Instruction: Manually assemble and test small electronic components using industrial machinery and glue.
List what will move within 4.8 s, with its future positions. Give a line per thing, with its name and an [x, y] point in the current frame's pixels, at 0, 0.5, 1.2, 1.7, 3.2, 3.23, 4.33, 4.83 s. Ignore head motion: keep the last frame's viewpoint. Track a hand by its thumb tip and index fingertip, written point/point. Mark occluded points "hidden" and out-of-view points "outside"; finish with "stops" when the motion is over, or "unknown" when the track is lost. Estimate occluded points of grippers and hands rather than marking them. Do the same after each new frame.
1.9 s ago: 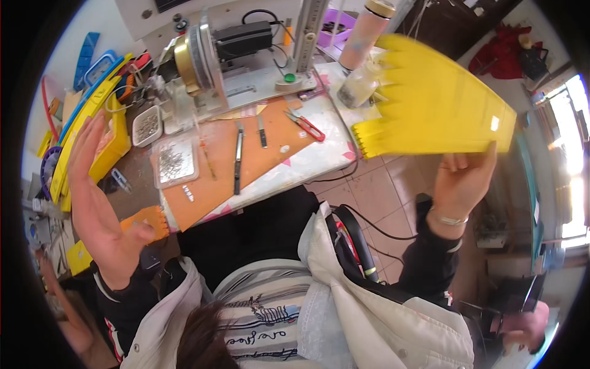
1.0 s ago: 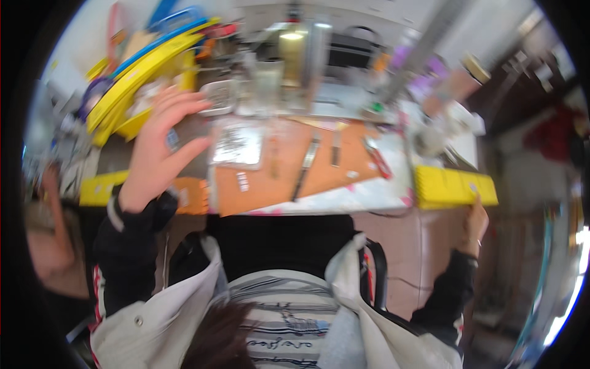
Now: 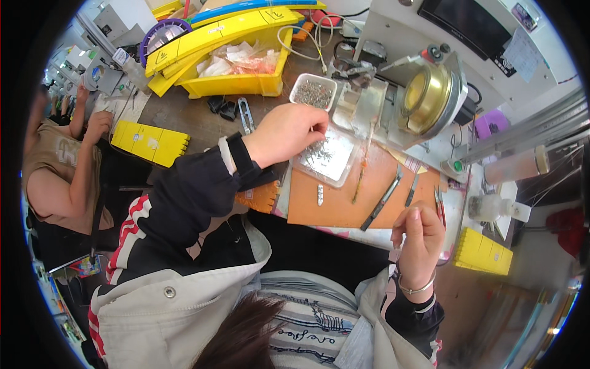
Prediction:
small metal hook: [325, 137] [326, 131] [330, 138] [328, 144] [344, 77] [346, 74] [366, 58] [376, 69]
left hand: [320, 138]/[318, 131] [319, 127]/[324, 119] [324, 136]/[327, 129] [326, 149]/[338, 124] [332, 83]/[343, 52] [333, 78]/[344, 49] [358, 61]/[360, 45] [368, 70]/[368, 58]
right hand: [414, 205]/[399, 222] [345, 168]/[349, 167] [334, 146]/[340, 144] [333, 149]/[340, 138] [387, 193]/[379, 176] [378, 189]/[372, 169] [394, 79]/[391, 81] [370, 122]/[368, 124]

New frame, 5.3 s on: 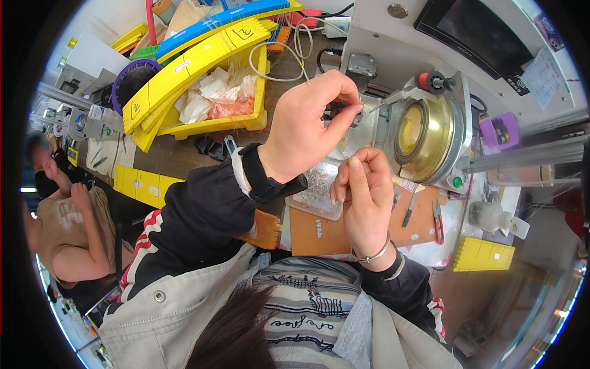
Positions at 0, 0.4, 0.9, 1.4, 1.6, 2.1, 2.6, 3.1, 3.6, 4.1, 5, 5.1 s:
thin clear fishing line: hidden hidden hidden hidden hidden hidden hidden hidden [486, 230] [490, 227] [437, 218] [431, 217]
left hand: [352, 108]/[352, 100] [352, 110]/[347, 107] [355, 108]/[354, 101] [335, 123]/[339, 98] [327, 156]/[309, 93] [335, 158]/[322, 112] [333, 149]/[355, 132] [326, 225]/[337, 215] [438, 232]/[454, 212] [477, 261]/[497, 207] [419, 210]/[434, 207] [415, 211]/[433, 207]
right hand: [352, 159]/[352, 158] [359, 143]/[354, 142] [367, 116]/[364, 118] [369, 112]/[369, 119] [371, 114]/[372, 120] [372, 114]/[372, 119] [342, 166]/[343, 161] [524, 191]/[541, 191] [508, 212]/[505, 204] [506, 213]/[504, 198] [444, 247]/[468, 233] [429, 224]/[443, 207]

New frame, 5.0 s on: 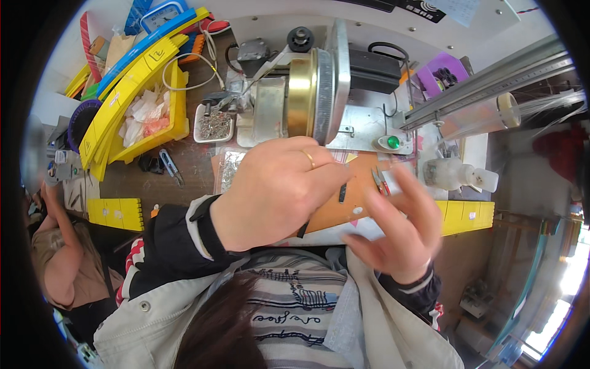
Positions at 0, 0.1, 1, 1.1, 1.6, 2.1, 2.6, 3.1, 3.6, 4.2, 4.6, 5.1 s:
thin clear fishing line: [348, 186] [341, 186] [330, 148] [326, 125] [304, 115] [286, 106] [270, 99] [269, 103] [356, 109] [435, 125] [432, 126] hidden
left hand: [326, 181]/[338, 175] [321, 183]/[334, 175] [272, 157]/[273, 144] [240, 138]/[238, 124] [261, 116]/[257, 81] [267, 105]/[268, 97] [236, 107]/[234, 101] [205, 100]/[204, 100] [208, 107]/[211, 97] [213, 129]/[222, 92] [214, 130]/[221, 92] [221, 137]/[222, 90]
right hand: [367, 219]/[380, 199] [348, 194]/[350, 172] [374, 151]/[374, 141] [410, 135]/[412, 127] [333, 106]/[330, 103] [327, 109]/[326, 104] [357, 111]/[353, 106] [393, 118]/[395, 108] [381, 134]/[380, 122] [447, 136]/[449, 130] [442, 131]/[443, 127] [431, 141]/[441, 131]

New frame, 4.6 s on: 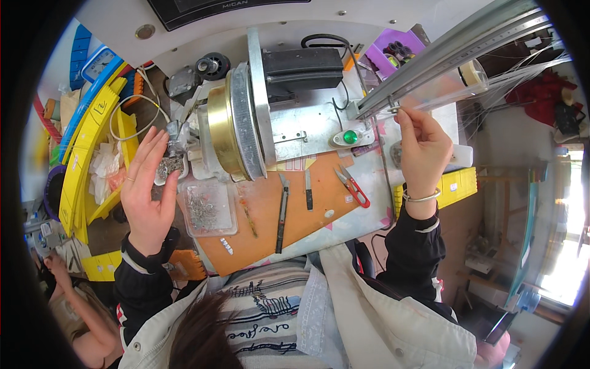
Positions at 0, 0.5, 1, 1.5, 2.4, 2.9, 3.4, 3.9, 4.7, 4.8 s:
left hand: [167, 172]/[163, 135] [176, 178]/[162, 134] [133, 185]/[133, 138] [185, 121]/[202, 108] [165, 134]/[168, 111] [180, 144]/[181, 130] [189, 172]/[191, 158] [193, 189]/[191, 188] [200, 177]/[200, 178] [200, 177]/[200, 178]
right hand: [401, 114]/[402, 109] [391, 127]/[401, 114] [189, 179]/[204, 140] [215, 126]/[211, 125] [215, 140]/[212, 148] [218, 134]/[211, 139] [210, 184]/[212, 197] [264, 201]/[244, 192] [272, 211]/[256, 202] [275, 212]/[258, 203]

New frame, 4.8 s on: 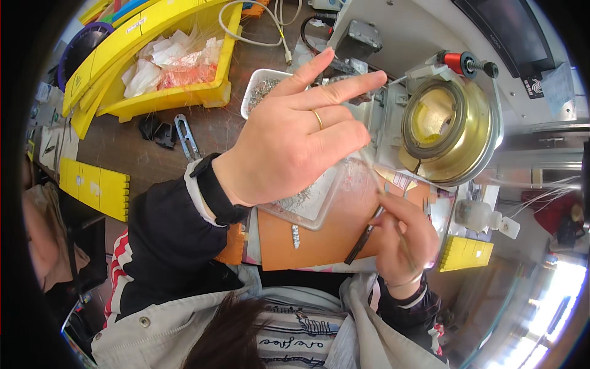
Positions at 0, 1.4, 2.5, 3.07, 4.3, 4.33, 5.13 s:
thin glue brush: [387, 205] [339, 194] stops
right hand: [388, 216]/[384, 200] [355, 245]/[391, 200] [361, 247]/[389, 216] [368, 246]/[386, 220] [373, 243]/[386, 225] stops

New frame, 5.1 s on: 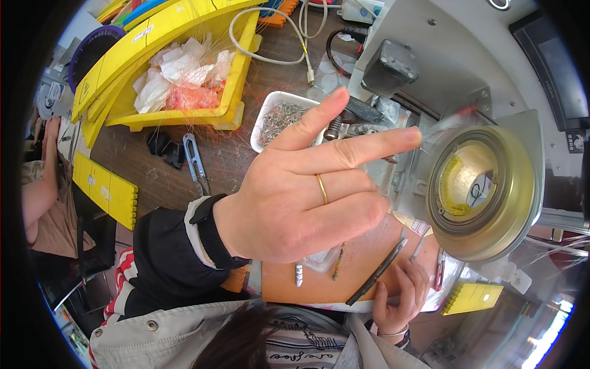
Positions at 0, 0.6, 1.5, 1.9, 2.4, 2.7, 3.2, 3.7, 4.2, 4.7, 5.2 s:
long black utility knife: [377, 271] [377, 271] [377, 271] [377, 271] [377, 271] [377, 271] [377, 271] [377, 271] [377, 271] [410, 305] [521, 340]
left hand: [348, 204]/[363, 204] [347, 205]/[359, 206] [352, 170]/[364, 180] [351, 171]/[364, 181] [351, 170]/[362, 180] [352, 171]/[362, 183] [351, 171]/[362, 181] [350, 172]/[362, 182] [353, 177]/[362, 185] [364, 181]/[364, 188] [357, 199]/[369, 210]

